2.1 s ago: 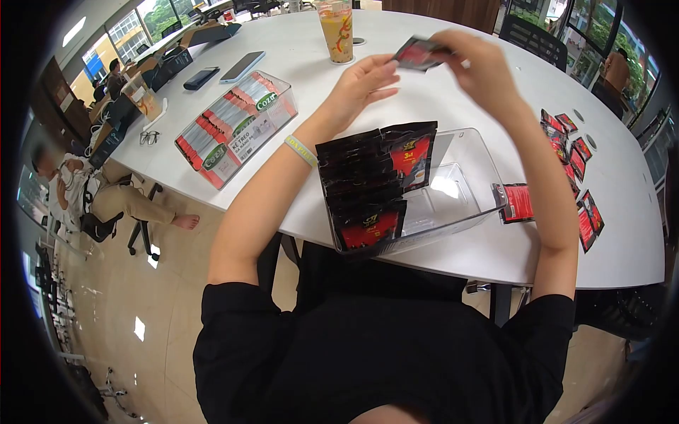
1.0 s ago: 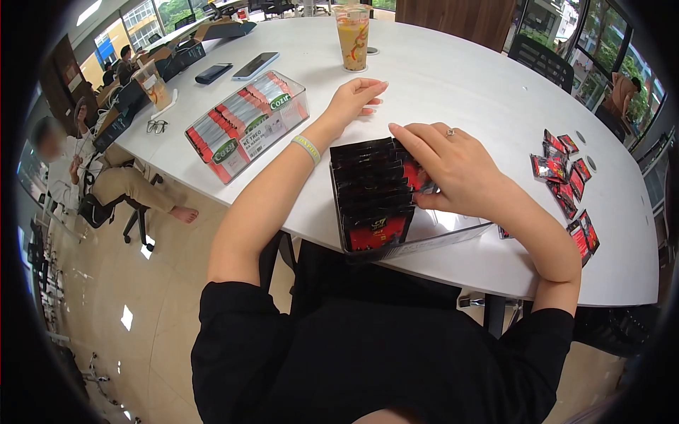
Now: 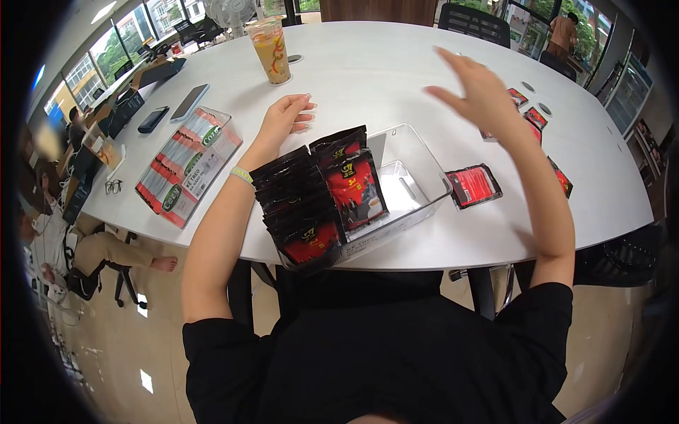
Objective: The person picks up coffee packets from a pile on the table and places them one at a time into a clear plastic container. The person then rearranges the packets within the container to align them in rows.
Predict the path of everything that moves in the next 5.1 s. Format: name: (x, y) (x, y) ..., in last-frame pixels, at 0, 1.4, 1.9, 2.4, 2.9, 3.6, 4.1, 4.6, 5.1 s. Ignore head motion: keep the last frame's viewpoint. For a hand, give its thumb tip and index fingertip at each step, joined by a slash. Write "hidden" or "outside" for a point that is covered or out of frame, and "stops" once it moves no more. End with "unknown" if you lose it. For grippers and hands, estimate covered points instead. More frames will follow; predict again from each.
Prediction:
red and black coffee packet: hidden (339, 108) (327, 110) (317, 112) (332, 109) hidden hidden hidden hidden
red and black coffee packet: (473, 185) (473, 185) (470, 188) (454, 165) (417, 101) (319, 104) (335, 101) (329, 104) (334, 91)
red and black coffee packet: hidden (502, 120) (502, 120) (502, 120) (502, 120) (502, 120) (502, 120) (496, 112) (366, 107)
left hand: (305, 96)/(308, 100) (346, 116)/(340, 108) (326, 103)/(335, 108) (334, 103)/(334, 110) (327, 93)/(349, 102) (330, 78)/(348, 89) (335, 87)/(351, 91) (329, 78)/(348, 93) (362, 97)/(363, 106)
right hand: (433, 99)/(442, 56) (420, 130)/(411, 112) (457, 176)/(457, 158) (446, 166)/(446, 140) (417, 102)/(424, 93) (361, 130)/(335, 109) (362, 124)/(347, 103) (496, 123)/(502, 115) (393, 116)/(371, 104)

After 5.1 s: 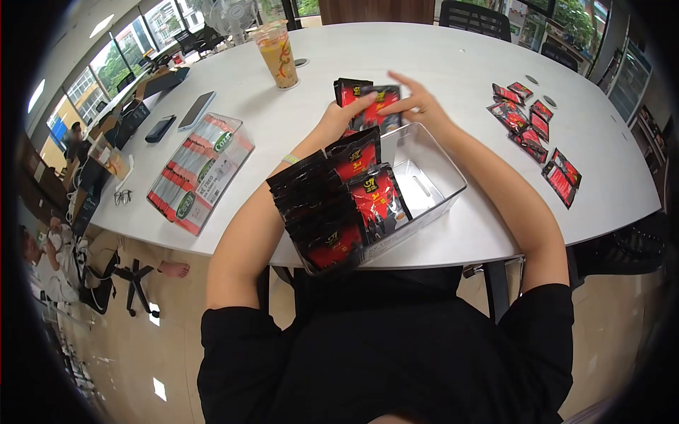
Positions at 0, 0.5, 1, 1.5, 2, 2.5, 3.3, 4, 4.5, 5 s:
red and black coffee packet: (380, 107) (349, 108) (343, 108) (343, 109) (346, 109) (349, 108) (350, 109) (348, 104) (344, 101) (344, 99)
red and black coffee packet: (507, 95) (505, 95) (475, 101) (383, 190) (380, 205) (377, 194) (372, 190) (362, 190) (346, 182) (342, 174)
left hand: (373, 98)/(374, 106) (342, 90)/(364, 94) (331, 84)/(355, 90) (336, 83)/(360, 92) (339, 83)/(361, 94) (342, 83)/(366, 96) stops
right hand: (404, 115)/(382, 103) (481, 110)/(487, 88) (483, 106)/(475, 98) (445, 181)/(400, 195) (393, 211)/(403, 179) (393, 205)/(388, 150) (391, 191)/(383, 129) (385, 205)/(365, 123) (374, 188)/(330, 124) (369, 185)/(339, 116)

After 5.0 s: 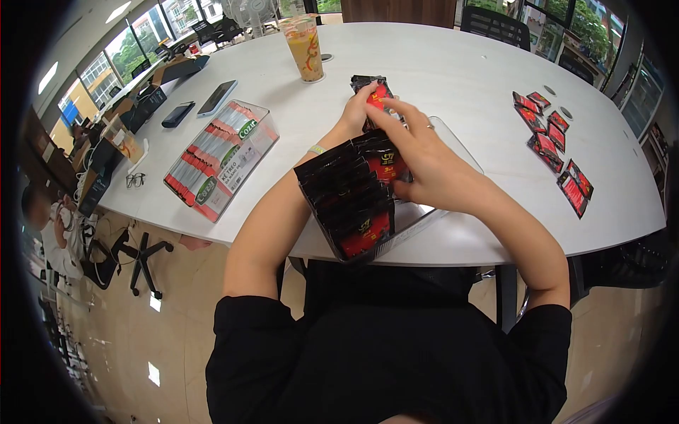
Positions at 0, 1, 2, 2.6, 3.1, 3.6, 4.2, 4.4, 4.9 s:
red and black coffee packet: (387, 165) (388, 158) (389, 158) (389, 162) (389, 161) (416, 157) (406, 155) (402, 155) (395, 155)
left hand: (375, 82)/(393, 95) (373, 82)/(391, 94) (376, 83)/(391, 97) (375, 82)/(392, 96) (375, 82)/(393, 96) (384, 94)/(391, 90) (376, 78)/(391, 92) stops
right hand: (398, 181)/(377, 111) (411, 176)/(390, 95) (403, 181)/(401, 107) (396, 183)/(385, 129) (401, 173)/(393, 148) (413, 168)/(406, 146) (410, 178)/(399, 142) (409, 188)/(410, 165) (403, 188)/(412, 171)

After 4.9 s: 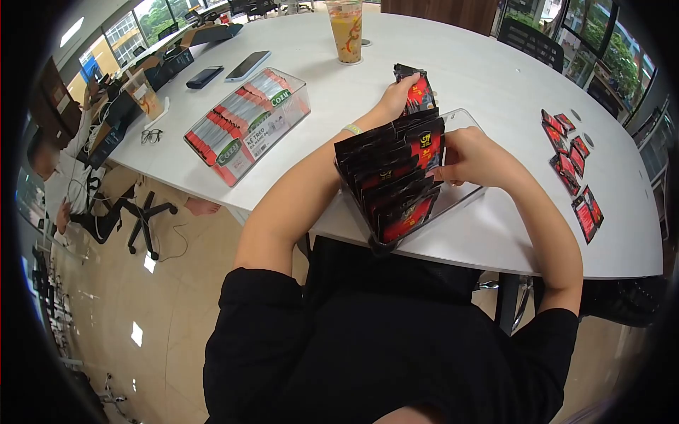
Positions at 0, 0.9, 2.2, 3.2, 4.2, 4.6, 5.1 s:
clear plastic container: (412, 182) (412, 182) (412, 182) (431, 185) (442, 188) stops
red and black coffee packet: (417, 91) (417, 90) (416, 91) (420, 94) (430, 99) (438, 99) (473, 166)
red and black coffee packet: (426, 148) (425, 152) (425, 151) (451, 165) stops
left hand: (415, 73)/(430, 90) (415, 74)/(430, 92) (416, 75)/(431, 94) (420, 74)/(427, 94) (435, 81)/(435, 105) (425, 73)/(435, 100) (400, 60)/(432, 85)
right hand: (432, 181)/(442, 166) (436, 183)/(430, 145) (427, 184)/(447, 172) (469, 131)/(468, 120) (442, 93)/(442, 93) (451, 89)/(450, 87) (506, 145)/(512, 142)

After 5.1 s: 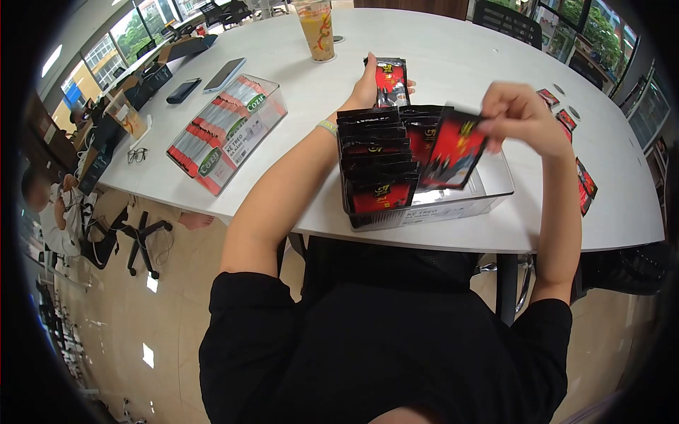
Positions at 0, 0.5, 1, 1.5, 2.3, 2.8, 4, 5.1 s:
red and black coffee packet: hidden hidden hidden (398, 84) (416, 89) (443, 87) (435, 174) (435, 174)
red and black coffee packet: (389, 83) (392, 83) (409, 88) (465, 55) (431, 171) (431, 171) hidden hidden
red and black coffee packet: (454, 148) (430, 161) (430, 162) (430, 162) hidden hidden hidden hidden
red and black coffee packet: (538, 112) (538, 112) (538, 112) (538, 112) (538, 112) (538, 112) hidden (420, 84)
left hand: (370, 51)/(406, 73) (376, 52)/(409, 76) (402, 62)/(415, 92) (391, 58)/(418, 85) (418, 77)/(424, 102) (438, 110)/(439, 112) (430, 117)/(425, 111) (413, 83)/(414, 98)
right hand: (484, 123)/(490, 119) (449, 143)/(474, 139) (436, 80)/(443, 73) (492, 53)/(490, 51) (450, 121)/(471, 117) (460, 76)/(457, 77) (511, 92)/(518, 87) (457, 107)/(452, 103)

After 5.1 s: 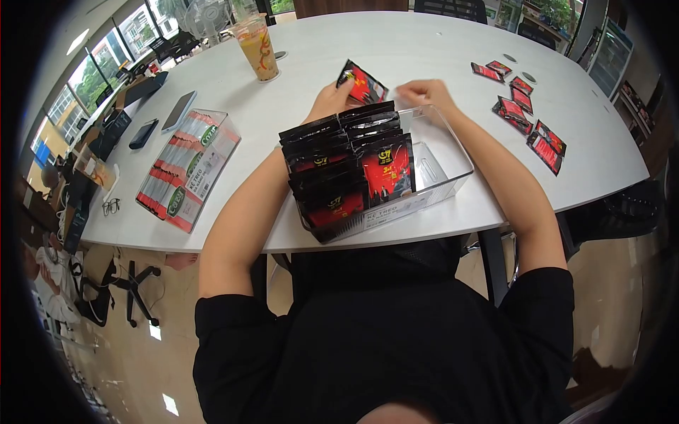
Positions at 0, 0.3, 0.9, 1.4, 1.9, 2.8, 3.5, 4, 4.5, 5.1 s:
red and black coffee packet: (363, 84) (341, 81) (318, 85) (324, 96) (310, 80) (332, 95) (325, 87) (321, 90) (314, 92) (315, 91)
red and black coffee packet: (487, 72) (490, 72) (436, 69) (334, 73) (341, 84) (345, 92) (339, 82) (329, 87) (313, 90) (312, 91)
red and black coffee packet: (499, 68) (499, 68) (499, 68) (499, 68) (499, 68) (455, 62) (382, 62) hidden hidden hidden
red and black coffee packet: (521, 86) (521, 86) (521, 86) (521, 86) (521, 86) (521, 86) (521, 86) (500, 86) (479, 87) (388, 167)
left hand: (355, 84)/(360, 98) (322, 67)/(339, 76) (303, 70)/(313, 61) (335, 72)/(339, 76) (327, 86)/(327, 71) (301, 63)/(309, 83) (321, 71)/(297, 63) (338, 80)/(317, 63) stops
right hand: (404, 97)/(399, 95) (453, 71)/(462, 67) (434, 74)/(444, 73) (361, 64)/(349, 73) (467, 69)/(474, 65) (453, 68)/(460, 70) (366, 70)/(361, 70) (482, 70)/(491, 69) (473, 76)/(466, 64) (409, 146)/(416, 126)

